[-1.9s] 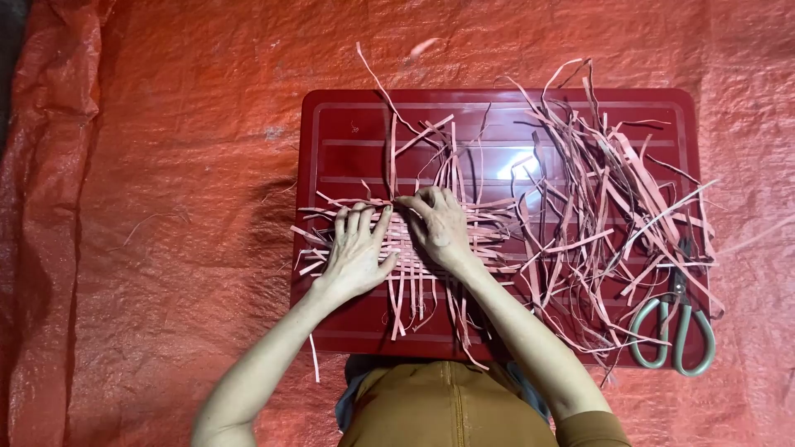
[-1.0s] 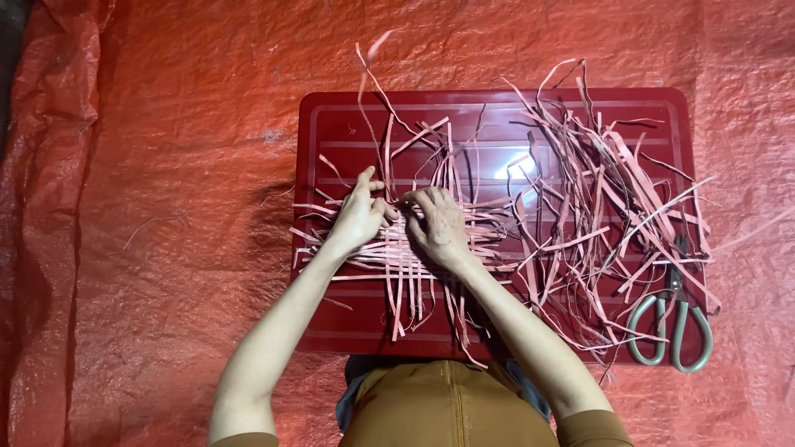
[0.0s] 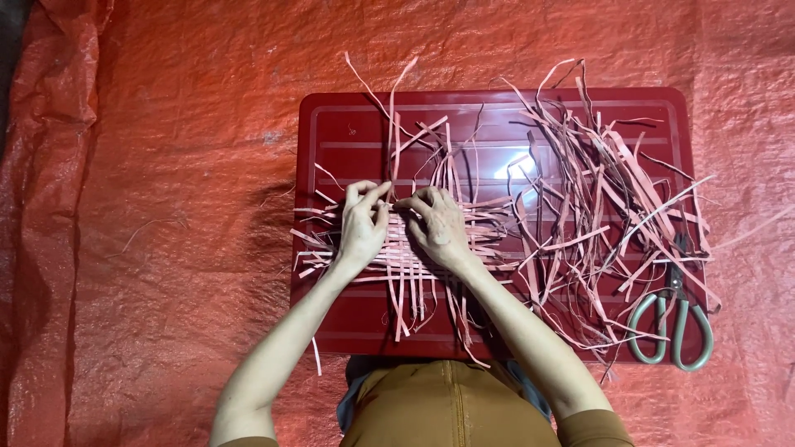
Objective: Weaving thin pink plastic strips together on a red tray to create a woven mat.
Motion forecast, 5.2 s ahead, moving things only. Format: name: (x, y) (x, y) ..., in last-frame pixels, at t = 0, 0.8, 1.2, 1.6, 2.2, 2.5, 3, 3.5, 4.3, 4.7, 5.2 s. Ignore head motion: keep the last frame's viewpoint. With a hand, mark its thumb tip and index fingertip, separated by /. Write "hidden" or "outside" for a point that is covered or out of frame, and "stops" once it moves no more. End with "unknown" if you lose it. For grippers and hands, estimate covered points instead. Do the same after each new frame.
long pink plastic strip: (391, 196) (386, 191) (382, 194) (377, 190) (371, 193) (366, 196) (379, 205) (375, 205) (372, 203) (371, 206) (377, 204)
left hand: (384, 208)/(389, 186) (384, 192)/(386, 175) (375, 197)/(370, 169) (377, 189)/(381, 188) (381, 193)/(378, 188) (377, 187)/(377, 191) (369, 203)/(374, 183) (381, 203)/(382, 200) (383, 205)/(387, 201) (389, 202)/(389, 196) (395, 200)/(395, 195)
right hand: (411, 219)/(400, 207) (411, 223)/(398, 205) (408, 223)/(395, 206) (409, 223)/(394, 206) (411, 223)/(388, 192) (410, 223)/(396, 188) (409, 226)/(394, 212) (411, 225)/(399, 213) (438, 203)/(426, 194) (431, 214)/(420, 187) (428, 217)/(418, 193)

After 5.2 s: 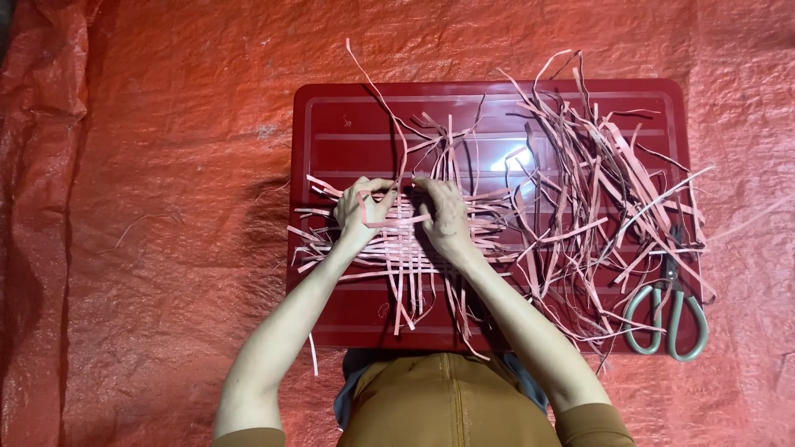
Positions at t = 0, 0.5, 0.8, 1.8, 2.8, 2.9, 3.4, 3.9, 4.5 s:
left hand: (392, 193)/(392, 187) (392, 203)/(360, 165) (382, 285)/(357, 225) (410, 255)/(390, 226) (398, 220)/(369, 187) (394, 216)/(380, 189) (384, 210)/(375, 187) (384, 209)/(375, 199) (381, 210)/(380, 194)
right hand: (425, 210)/(415, 185) (483, 176)/(469, 162) (412, 226)/(418, 193) (392, 219)/(388, 190) (398, 219)/(394, 197) (396, 215)/(395, 198) (389, 195)/(395, 192) (397, 188)/(403, 185) (388, 202)/(392, 201)

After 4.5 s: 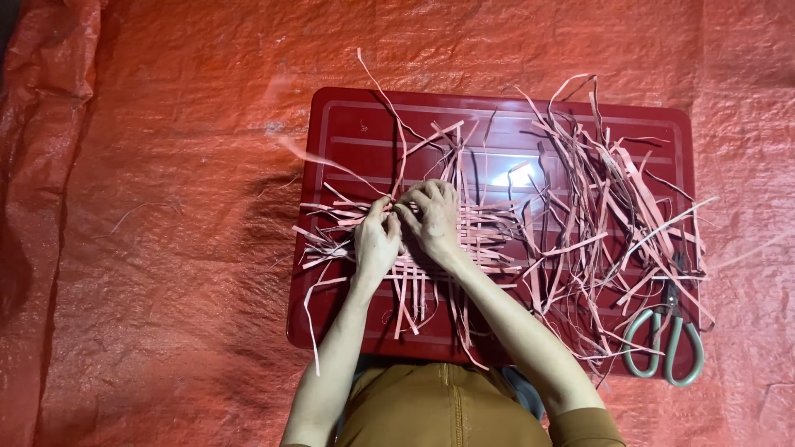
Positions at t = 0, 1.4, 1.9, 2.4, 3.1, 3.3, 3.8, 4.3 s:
left hand: (391, 216)/(391, 200) (401, 264)/(389, 237) (405, 262)/(394, 235) (413, 260)/(391, 231) (413, 253)/(392, 227) (412, 254)/(393, 226) (411, 252)/(396, 227) (391, 271)/(397, 232)
right hand: (398, 208)/(403, 207) (404, 202)/(395, 194) (408, 202)/(395, 193) (407, 203)/(397, 192) stops

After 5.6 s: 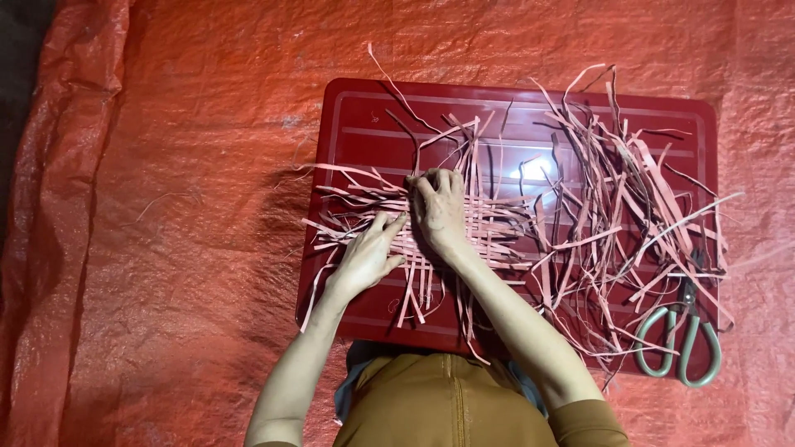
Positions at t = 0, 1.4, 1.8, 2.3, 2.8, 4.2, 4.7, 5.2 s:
left hand: (402, 264)/(406, 219) (431, 230)/(435, 207) (421, 232)/(427, 208) (400, 214)/(387, 178) (393, 213)/(397, 185) (399, 187)/(392, 171) (406, 192)/(411, 189) (401, 186)/(404, 181)
right hand: (420, 197)/(413, 186) (436, 247)/(461, 207) (429, 236)/(447, 199) (415, 229)/(415, 196) (415, 228)/(420, 190) (416, 226)/(416, 197) (416, 226)/(414, 197) (426, 225)/(433, 185)

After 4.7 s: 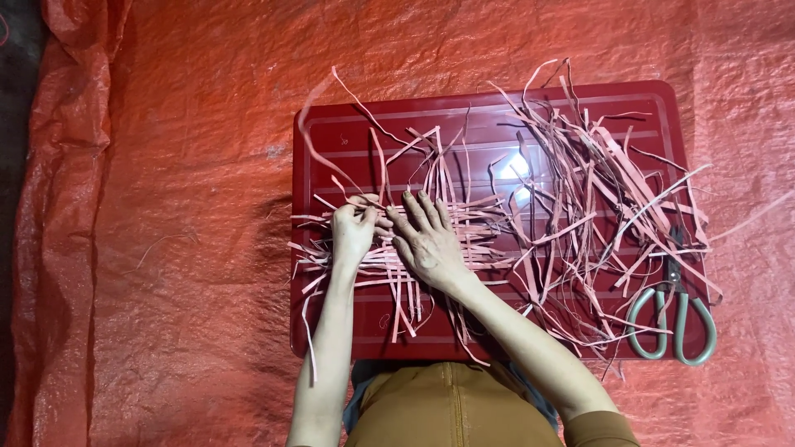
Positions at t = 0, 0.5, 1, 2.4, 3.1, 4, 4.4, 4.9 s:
left hand: (380, 207)/(386, 203) (375, 201)/(378, 197) (376, 207)/(378, 199) (372, 214)/(372, 205) (395, 256)/(399, 235) (395, 235)/(377, 207) (408, 241)/(387, 210) (426, 245)/(409, 207)
right hand: (394, 239)/(388, 211) (403, 237)/(404, 197) (407, 245)/(387, 208) (399, 238)/(385, 209) (399, 244)/(384, 209) (420, 248)/(433, 209) (429, 263)/(438, 206) (426, 272)/(432, 209)

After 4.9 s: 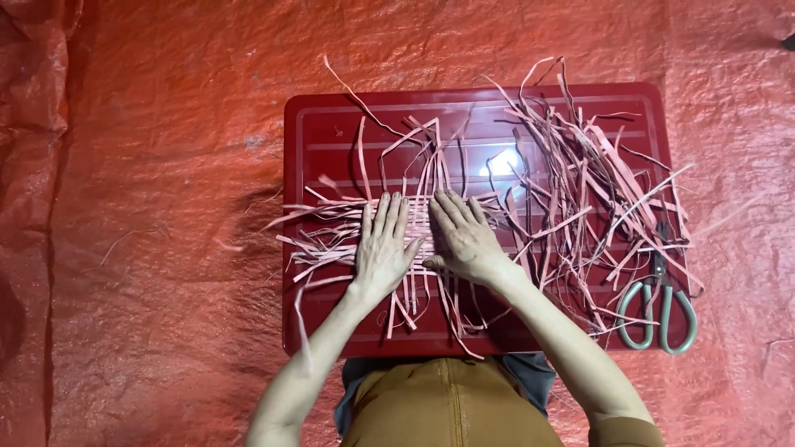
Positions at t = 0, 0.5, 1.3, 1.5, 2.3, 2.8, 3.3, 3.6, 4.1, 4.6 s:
left hand: (425, 240)/(408, 202) (422, 237)/(409, 199) (427, 284)/(410, 209) (428, 282)/(411, 207) (459, 254)/(448, 205) (456, 261)/(447, 214) (448, 264)/(452, 215) (445, 264)/(452, 216) (456, 208)/(468, 199) (468, 193)/(458, 189)
right hand: (425, 268)/(431, 205) (425, 267)/(423, 208) (452, 282)/(427, 217) (452, 282)/(427, 218) (595, 270)/(593, 232) (460, 287)/(465, 251) (432, 272)/(450, 238) (430, 273)/(446, 241) (472, 297)/(469, 276) (459, 291)/(469, 267)

